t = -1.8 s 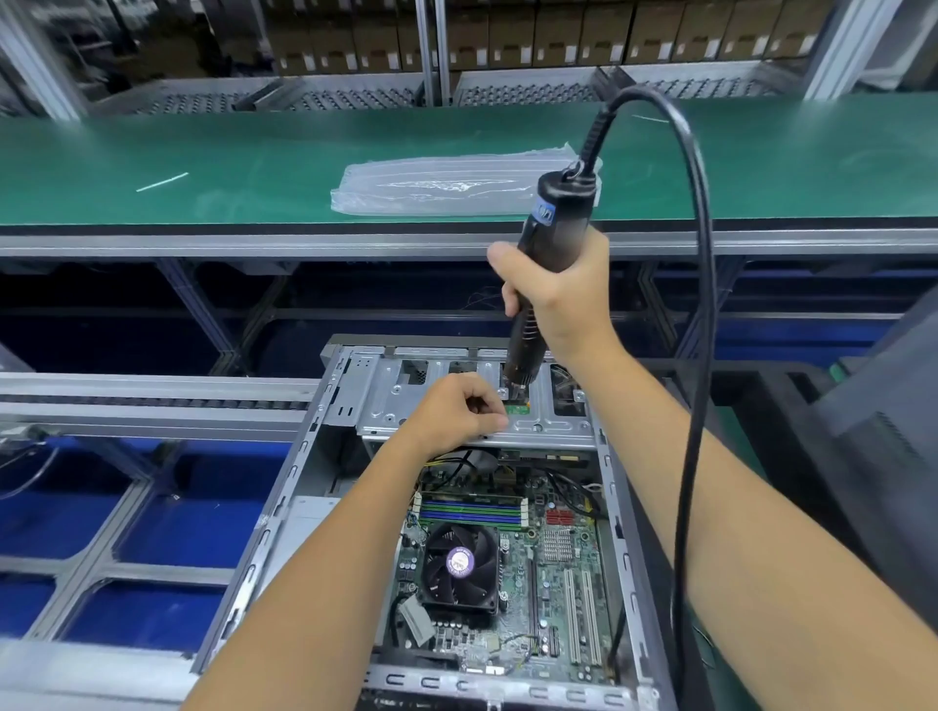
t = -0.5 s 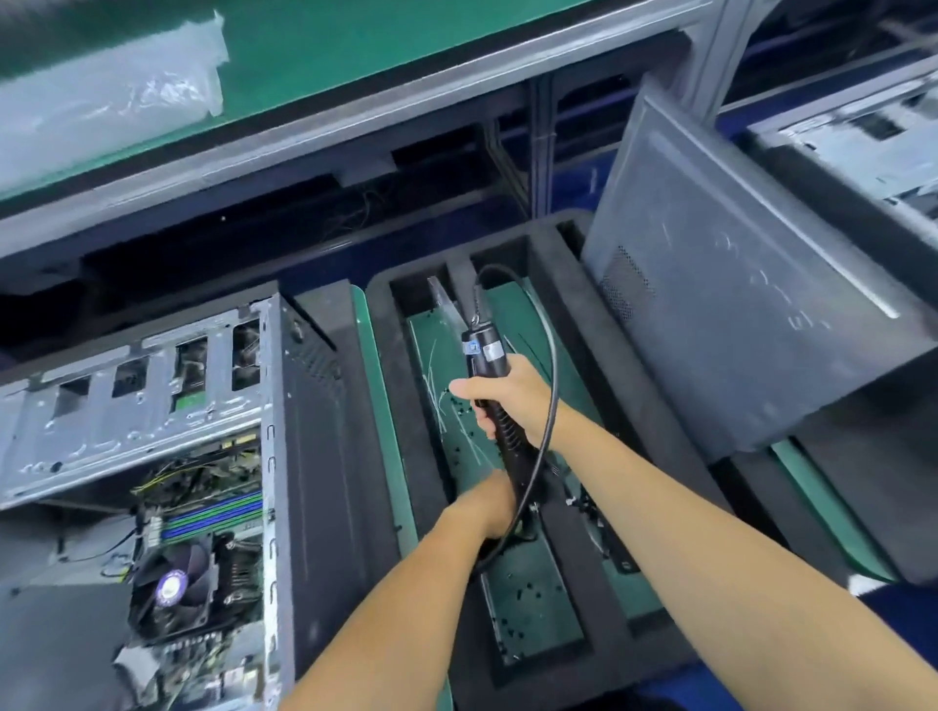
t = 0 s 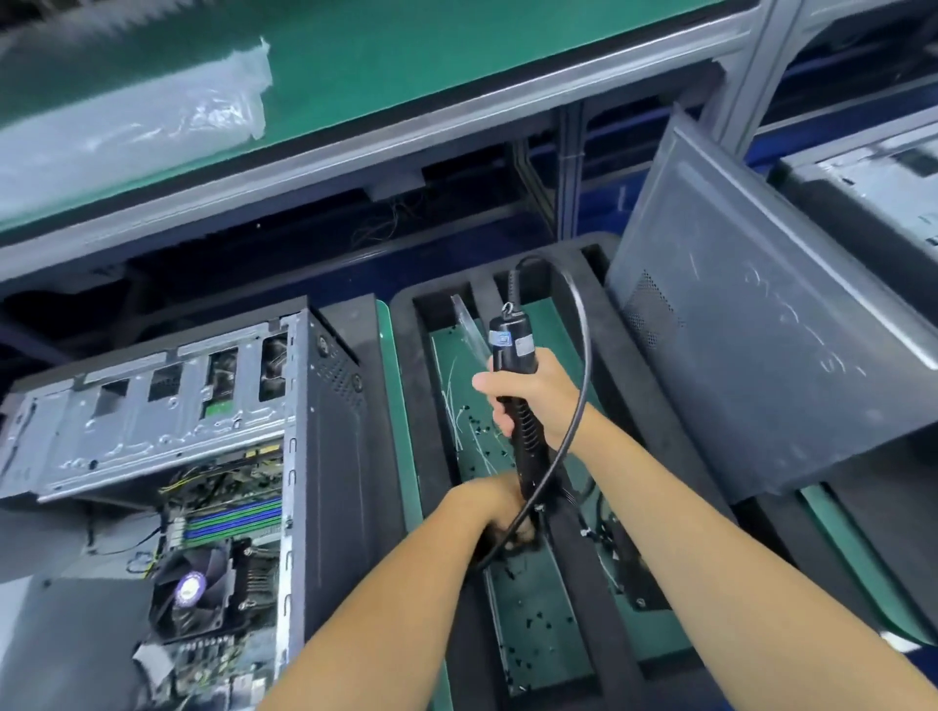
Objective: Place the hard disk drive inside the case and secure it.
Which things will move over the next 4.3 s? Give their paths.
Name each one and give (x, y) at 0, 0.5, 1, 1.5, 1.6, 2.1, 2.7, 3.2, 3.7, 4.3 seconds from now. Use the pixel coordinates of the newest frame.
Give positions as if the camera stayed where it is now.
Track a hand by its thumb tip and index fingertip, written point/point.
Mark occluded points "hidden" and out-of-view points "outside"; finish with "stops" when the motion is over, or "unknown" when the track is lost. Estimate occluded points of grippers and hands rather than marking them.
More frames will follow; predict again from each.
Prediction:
black corded electric screwdriver: (522, 403) (303, 161) outside (68, 249) (80, 252) (97, 255) (137, 247) (122, 245) (131, 234) (116, 249)
small screw: hidden (317, 342) (212, 374) (219, 385) (221, 387) (230, 384) (238, 381) (227, 379) (220, 377) (227, 387)
left hand: (522, 523)/(522, 526) (308, 326)/(314, 332) (210, 394)/(223, 385) (227, 394)/(213, 381) (233, 396)/(212, 378) (245, 389)/(234, 394) (242, 388)/(239, 384) (232, 385)/(229, 382) (219, 379)/(208, 362) (234, 388)/(220, 383)
right hand: (472, 378)/(497, 386) (185, 87)/(273, 84) outside outside/(24, 207) outside/(36, 212) (4, 205)/(60, 213) (53, 189)/(93, 201) (37, 184)/(75, 198) (44, 174)/(93, 188) (23, 199)/(69, 212)

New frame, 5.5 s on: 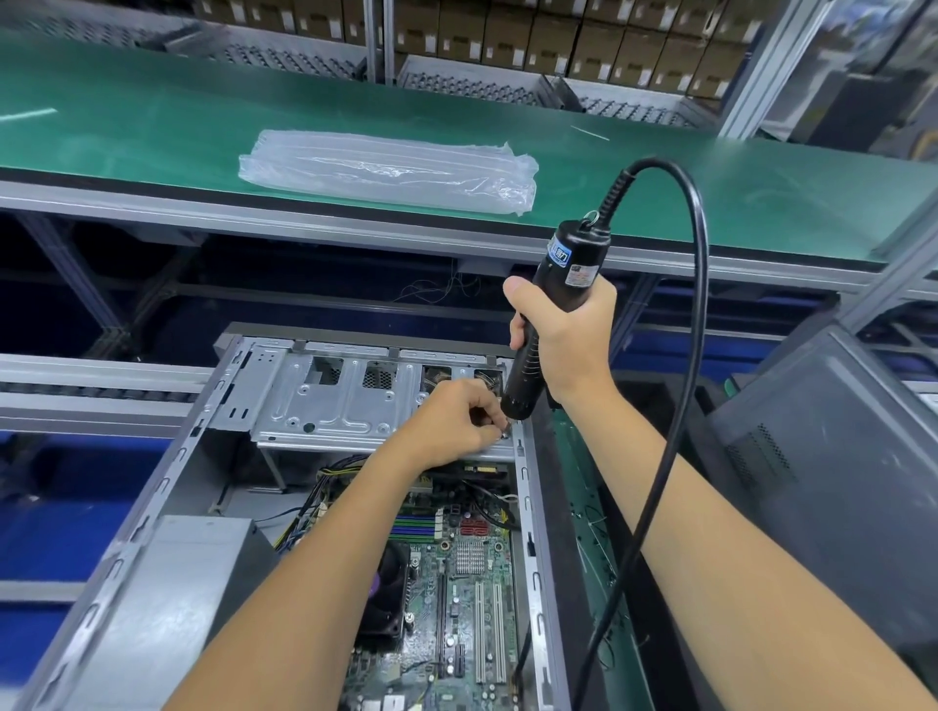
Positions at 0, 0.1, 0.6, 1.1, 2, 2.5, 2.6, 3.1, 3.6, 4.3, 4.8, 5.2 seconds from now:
black corded electric screwdriver: (551, 318) (550, 320) (548, 330) (565, 308) outside outside outside (743, 618) (575, 623) (930, 632) (774, 577) (718, 582)
left hand: (497, 430)/(505, 429) (496, 430)/(501, 430) (495, 430)/(501, 432) (503, 428)/(505, 431) (481, 363)/(493, 405) (482, 359)/(495, 401) (480, 353)/(493, 394) (404, 375)/(416, 389) (431, 374)/(441, 394) (653, 429)/(635, 461) (613, 473)/(610, 484) (606, 492)/(611, 499)
right hand: (509, 279)/(529, 300) (508, 281)/(528, 302) (503, 288)/(526, 307) (518, 265)/(543, 292) (669, 366)/(697, 393) (686, 396)/(709, 420) (677, 400)/(698, 421) (531, 371)/(563, 391) (514, 357)/(545, 381) (697, 459)/(717, 478) (628, 502)/(646, 516) (608, 525)/(615, 535)

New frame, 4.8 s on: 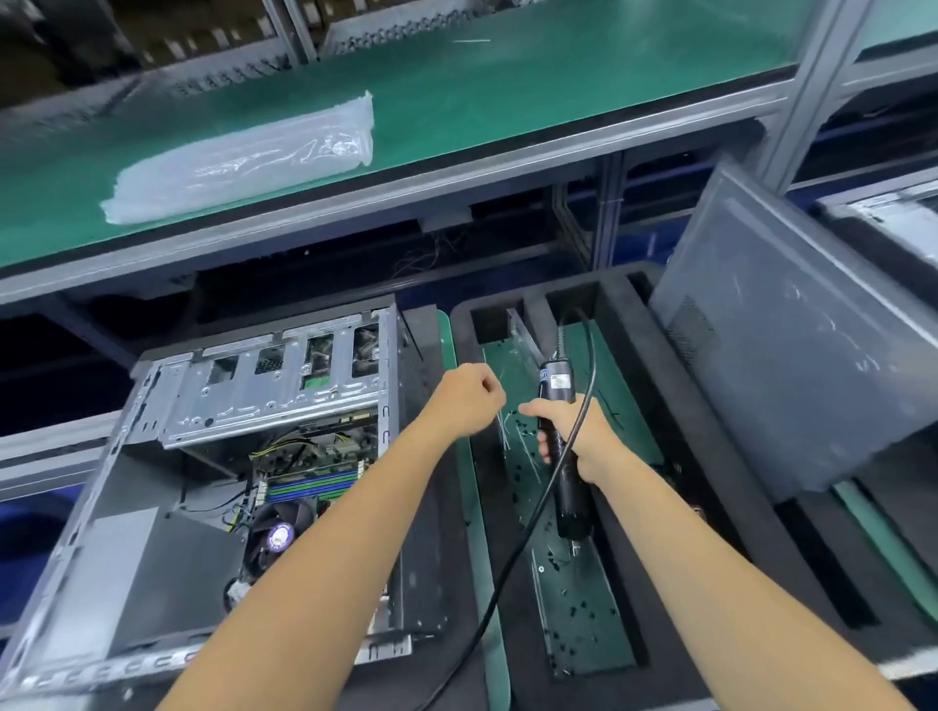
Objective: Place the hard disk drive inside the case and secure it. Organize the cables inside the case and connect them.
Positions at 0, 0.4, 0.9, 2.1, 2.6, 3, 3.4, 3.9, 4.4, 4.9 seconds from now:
black corded electric screwdriver: (564, 447) (558, 477) (538, 524) (551, 545) (543, 545) stops
left hand: (493, 387)/(496, 398) (510, 406)/(518, 411) (499, 394)/(509, 395) (470, 354)/(482, 366) (363, 310)/(363, 347) (226, 406)/(207, 446) (223, 484)/(226, 490) (259, 460)/(248, 470) (255, 460)/(259, 461) (401, 366)/(408, 371)
right hand: (516, 410)/(536, 419) (523, 436)/(531, 443) (514, 471)/(543, 470) (541, 444)/(542, 447) (412, 342)/(405, 356) (270, 449)/(255, 470) (354, 507)/(358, 502) (344, 479)/(339, 484) (337, 484)/(335, 495) (427, 365)/(429, 377)

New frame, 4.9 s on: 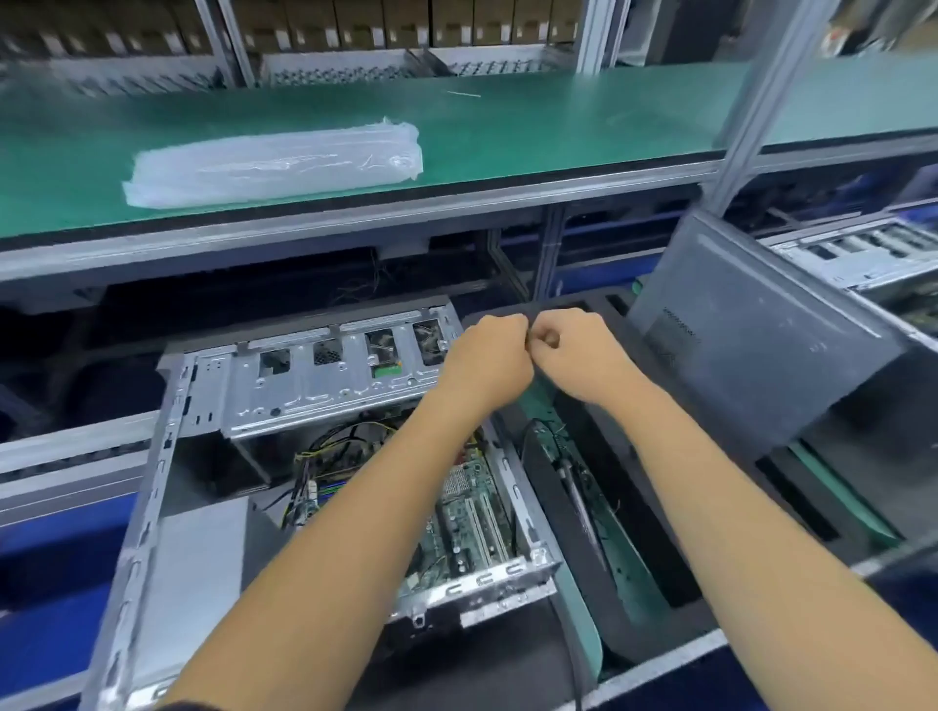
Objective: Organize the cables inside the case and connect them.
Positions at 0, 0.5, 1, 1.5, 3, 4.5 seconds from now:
black SATA data cable: hidden (647, 461) (656, 374) (547, 220) (339, 411) (356, 435)
left hand: (515, 340)/(516, 347) (629, 392)/(628, 398) (633, 311)/(646, 339) (528, 169)/(564, 231) (442, 370)/(449, 381) (450, 402)/(464, 419)
right hand: (538, 340)/(536, 352) (645, 436)/(646, 433) (648, 328)/(658, 336) (553, 70)/(534, 111) (437, 348)/(444, 375) (440, 325)/(441, 347)

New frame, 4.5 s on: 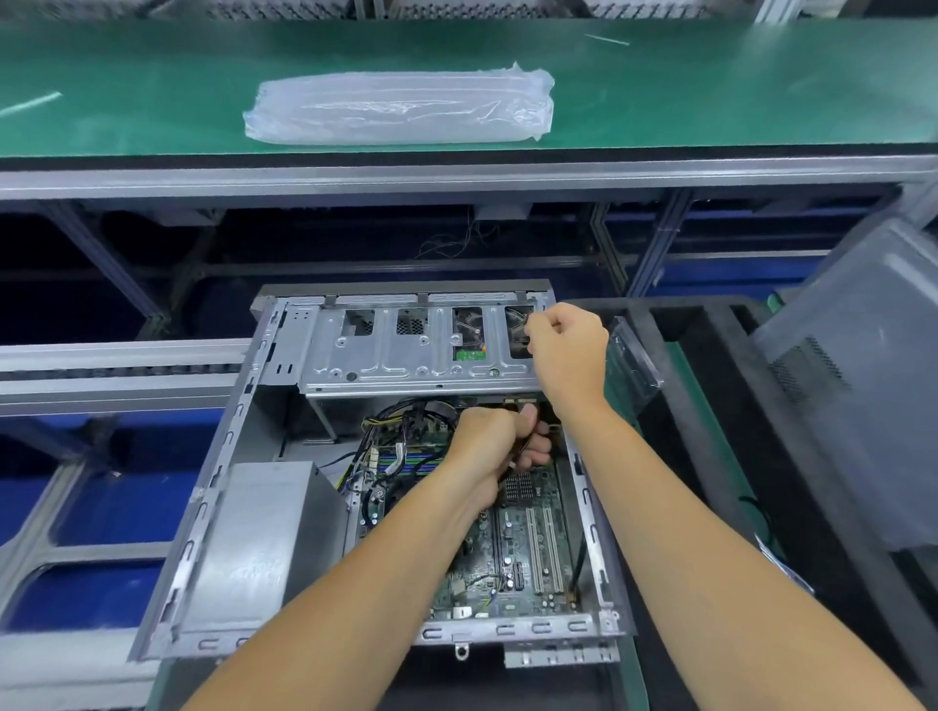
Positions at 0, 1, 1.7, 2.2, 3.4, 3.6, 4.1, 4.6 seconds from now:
black SATA data cable: (425, 415) (435, 417) (430, 418) (440, 459) (476, 487) (469, 483) (459, 460) (453, 442)
left hand: (533, 408)/(546, 431) (517, 402)/(541, 426) (518, 400)/(539, 418) (412, 438)/(374, 443) (442, 422)/(424, 444) (436, 407)/(409, 427) (420, 437)/(425, 432) (427, 426)/(421, 431)

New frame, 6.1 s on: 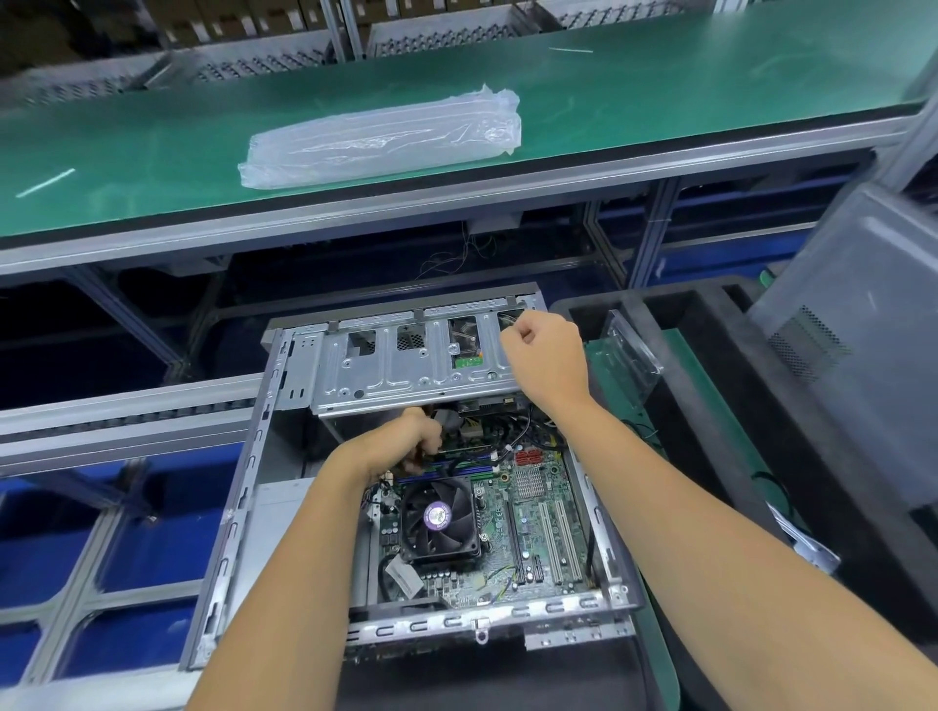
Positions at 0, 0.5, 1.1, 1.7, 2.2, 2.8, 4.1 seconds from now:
black SATA data cable: (454, 447) (460, 437) (460, 435) (449, 432) stops
left hand: (435, 449)/(429, 436) (450, 435)/(433, 436) (447, 425)/(431, 420) (423, 433)/(431, 417) (443, 433)/(434, 422) (460, 431)/(443, 414) (452, 433)/(448, 423)

